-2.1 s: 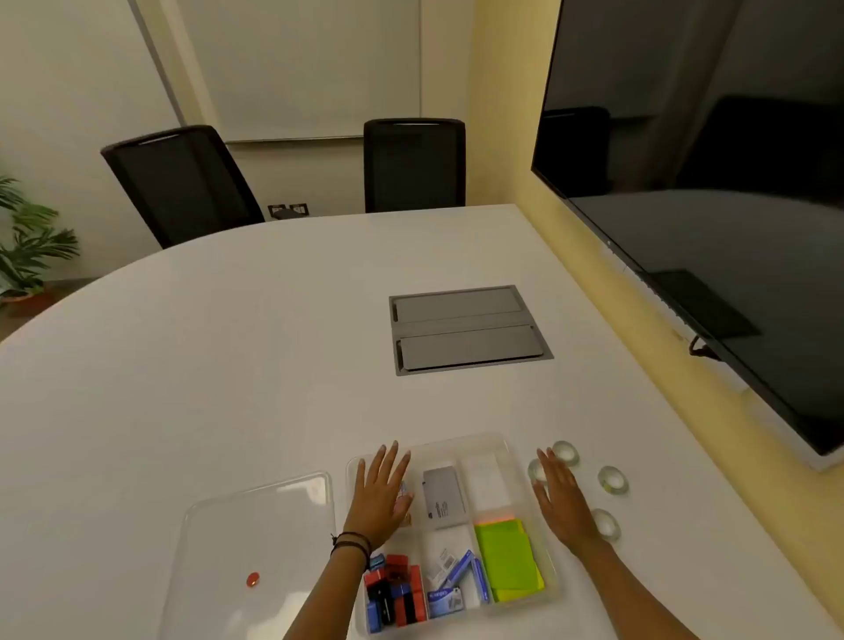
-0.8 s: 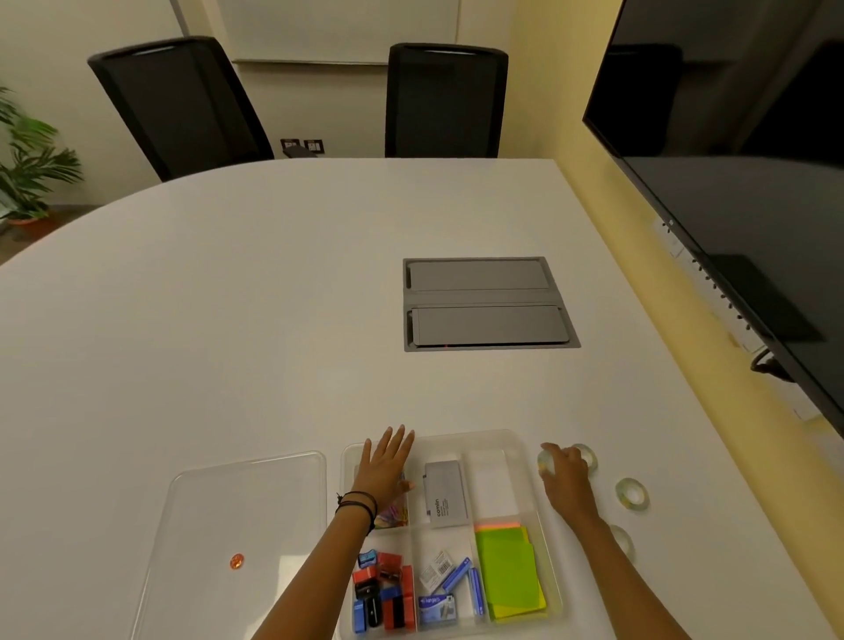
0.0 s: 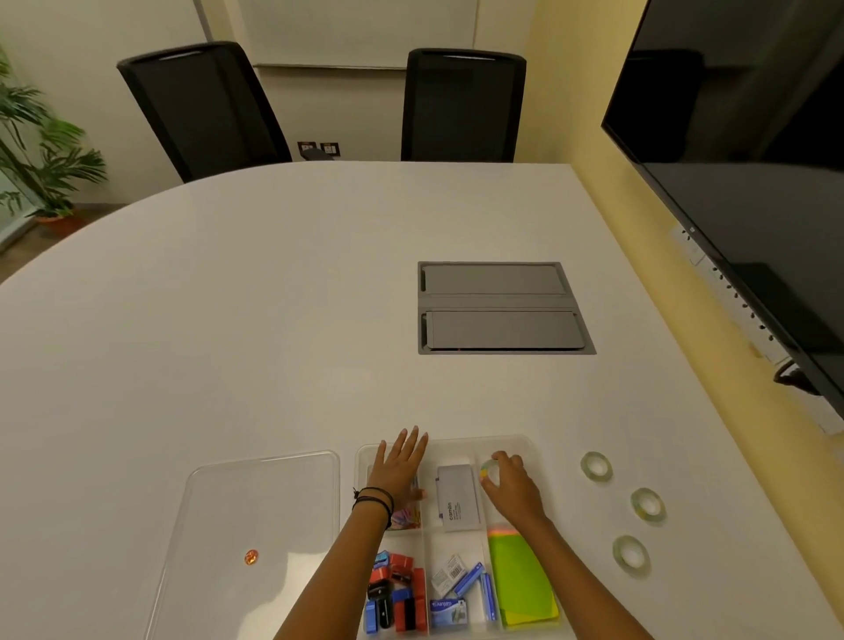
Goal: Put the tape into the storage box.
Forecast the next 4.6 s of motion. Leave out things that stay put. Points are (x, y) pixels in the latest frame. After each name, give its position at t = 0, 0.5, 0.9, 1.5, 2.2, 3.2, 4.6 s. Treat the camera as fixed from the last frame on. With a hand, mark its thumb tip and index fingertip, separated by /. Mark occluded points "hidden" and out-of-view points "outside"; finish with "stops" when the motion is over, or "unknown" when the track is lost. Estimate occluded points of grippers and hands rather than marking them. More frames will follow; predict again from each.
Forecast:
clear tape roll: (632, 554) (632, 554) (632, 554) (627, 553) (609, 547) (499, 503) (494, 508)
right hand: (482, 473)/(492, 458) (482, 476)/(490, 454) (529, 462)/(521, 447) (633, 546)/(647, 531) (597, 566)/(611, 544) (490, 509)/(499, 489) (576, 490)/(584, 452)

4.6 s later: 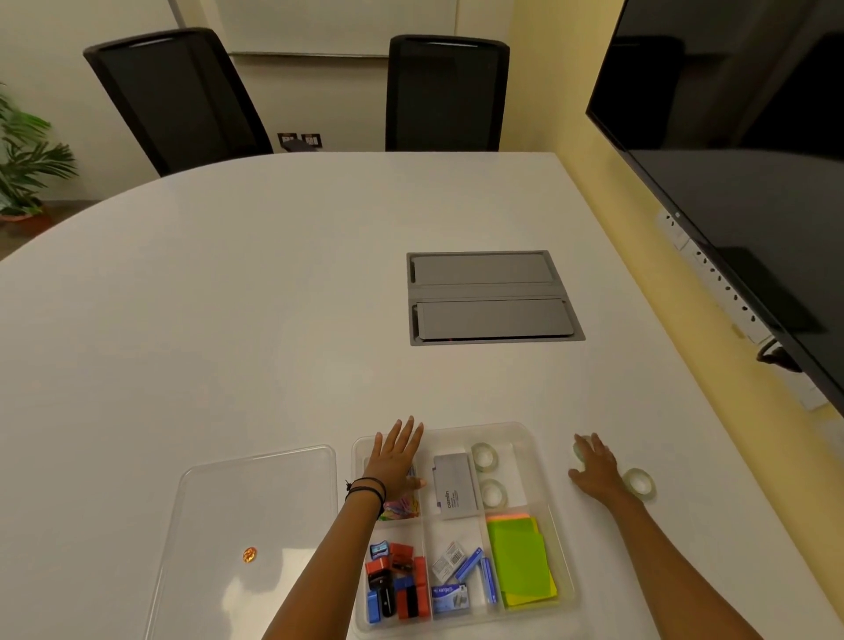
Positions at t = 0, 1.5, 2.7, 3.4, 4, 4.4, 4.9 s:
clear tape roll: (582, 450) (499, 464) (500, 467) (500, 467) (500, 467) (500, 467) (490, 460)
clear tape roll: (640, 483) (640, 483) (622, 494) (527, 452) (509, 485) (503, 489) hidden
right hand: (570, 473)/(577, 436) (496, 476)/(491, 451) (624, 518)/(620, 489) (518, 463)/(520, 438) (504, 492)/(500, 471) (503, 471)/(500, 454) (484, 473)/(491, 442)

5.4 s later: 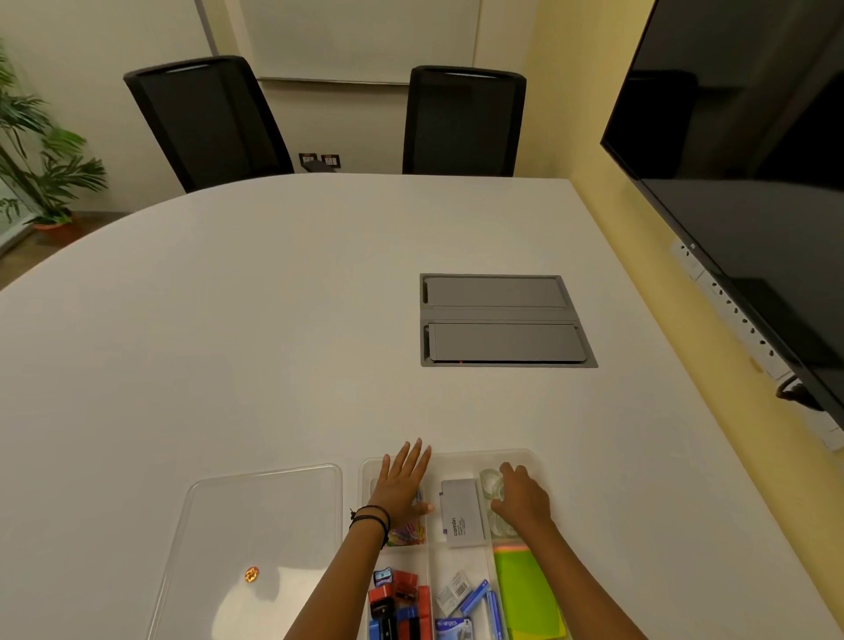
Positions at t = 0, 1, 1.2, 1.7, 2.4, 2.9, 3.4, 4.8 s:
right hand: (492, 501)/(502, 470) (486, 497)/(499, 467) (484, 496)/(497, 473) (490, 497)/(503, 474) (488, 497)/(503, 474) (490, 494)/(505, 472) (527, 502)/(516, 507) (512, 513)/(510, 516)

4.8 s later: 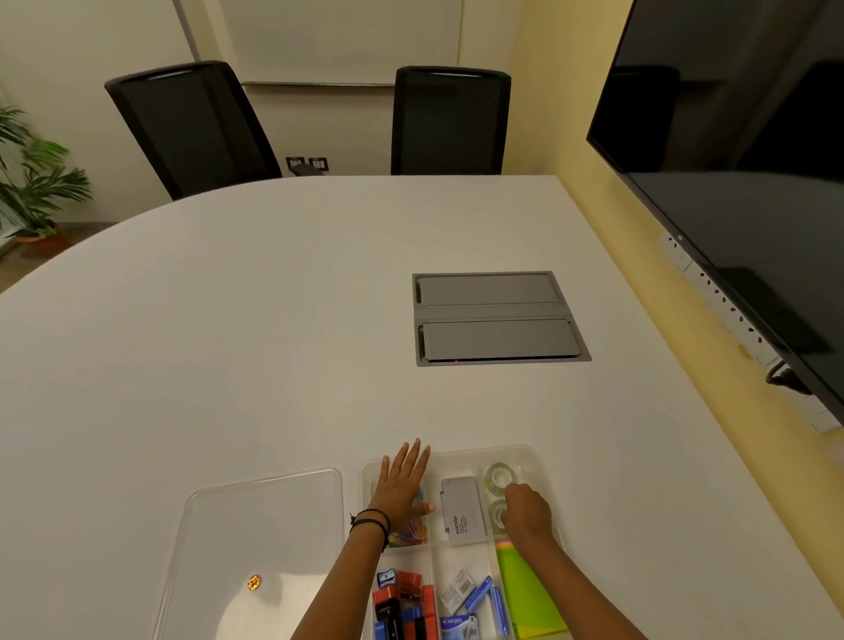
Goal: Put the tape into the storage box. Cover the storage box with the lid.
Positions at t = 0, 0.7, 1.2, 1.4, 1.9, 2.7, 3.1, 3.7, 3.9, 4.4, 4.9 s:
left hand: (435, 501)/(424, 443) (434, 502)/(425, 444) (434, 501)/(424, 445) (433, 501)/(423, 443) (432, 500)/(421, 445) (357, 522)/(340, 476) (240, 613)/(219, 575) outside outside outside outside
right hand: (512, 508)/(511, 511) (519, 499)/(515, 506) (516, 504)/(516, 503) (521, 501)/(522, 501) (487, 508)/(479, 488) (415, 584)/(401, 559) outside/(332, 628) outside outside/(329, 639) outside outside

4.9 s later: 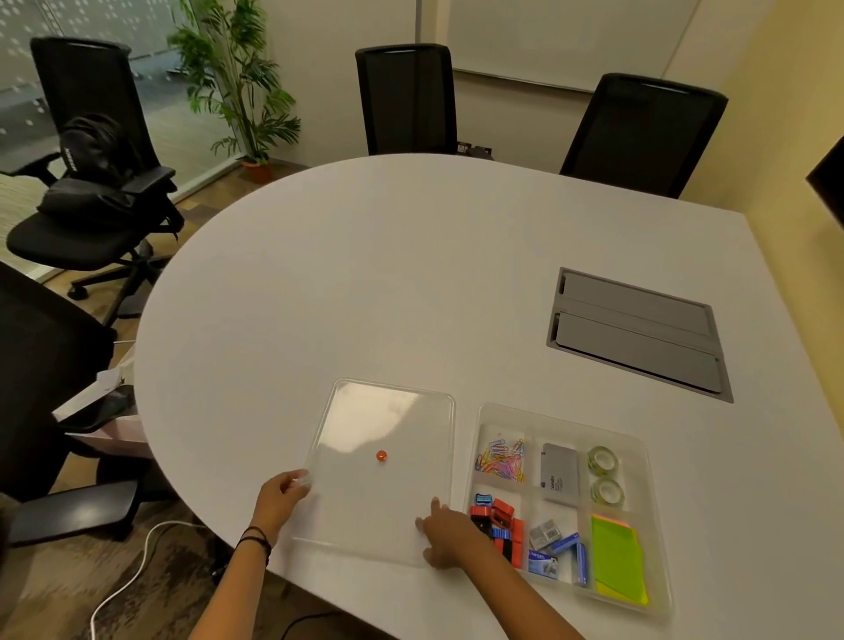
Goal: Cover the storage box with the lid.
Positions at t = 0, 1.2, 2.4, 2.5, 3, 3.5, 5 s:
clear plastic lid with red sticker: (381, 461) (409, 413) (550, 466) (553, 466) (561, 488) stops
left hand: (306, 490)/(304, 478) (378, 380)/(367, 366) (467, 410)/(459, 388) (476, 438)/(461, 407) (502, 474)/(500, 443) (489, 463)/(497, 448) (466, 524)/(469, 483)
right hand: (432, 544)/(424, 514) (585, 449)/(584, 420) (672, 566)/(663, 565) (677, 567)/(670, 567) (690, 591)/(683, 580) (678, 594)/(669, 603) (663, 600)/(662, 593)

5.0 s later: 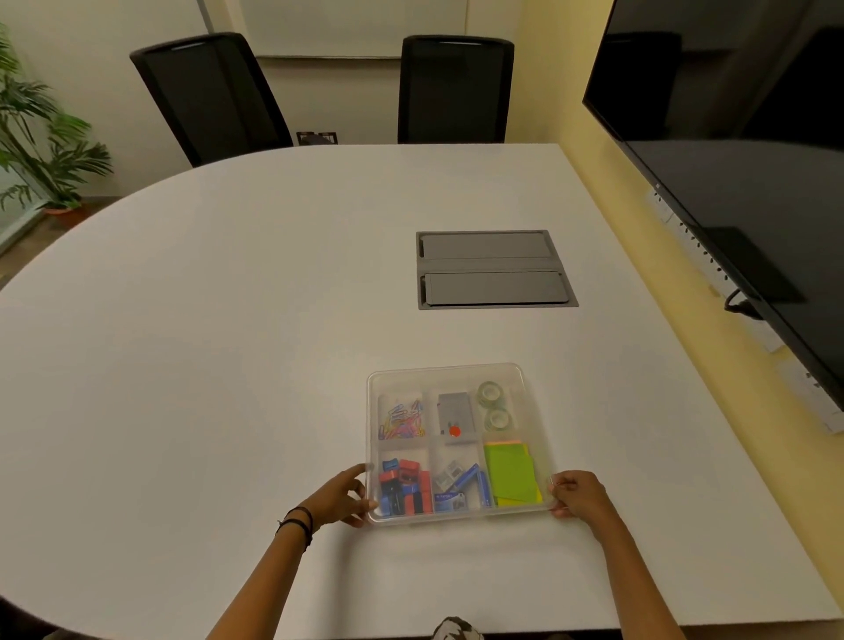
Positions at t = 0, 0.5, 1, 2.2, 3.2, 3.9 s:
left hand: (375, 504)/(372, 464) (381, 516)/(377, 466) (387, 517)/(378, 468) (370, 374)/(379, 382) (372, 373)/(377, 380) (377, 366)/(382, 377)
right hand: (553, 490)/(551, 485) (549, 496)/(551, 491) (540, 489)/(547, 474) (503, 393)/(504, 375) (517, 371)/(514, 386) (520, 368)/(511, 375)

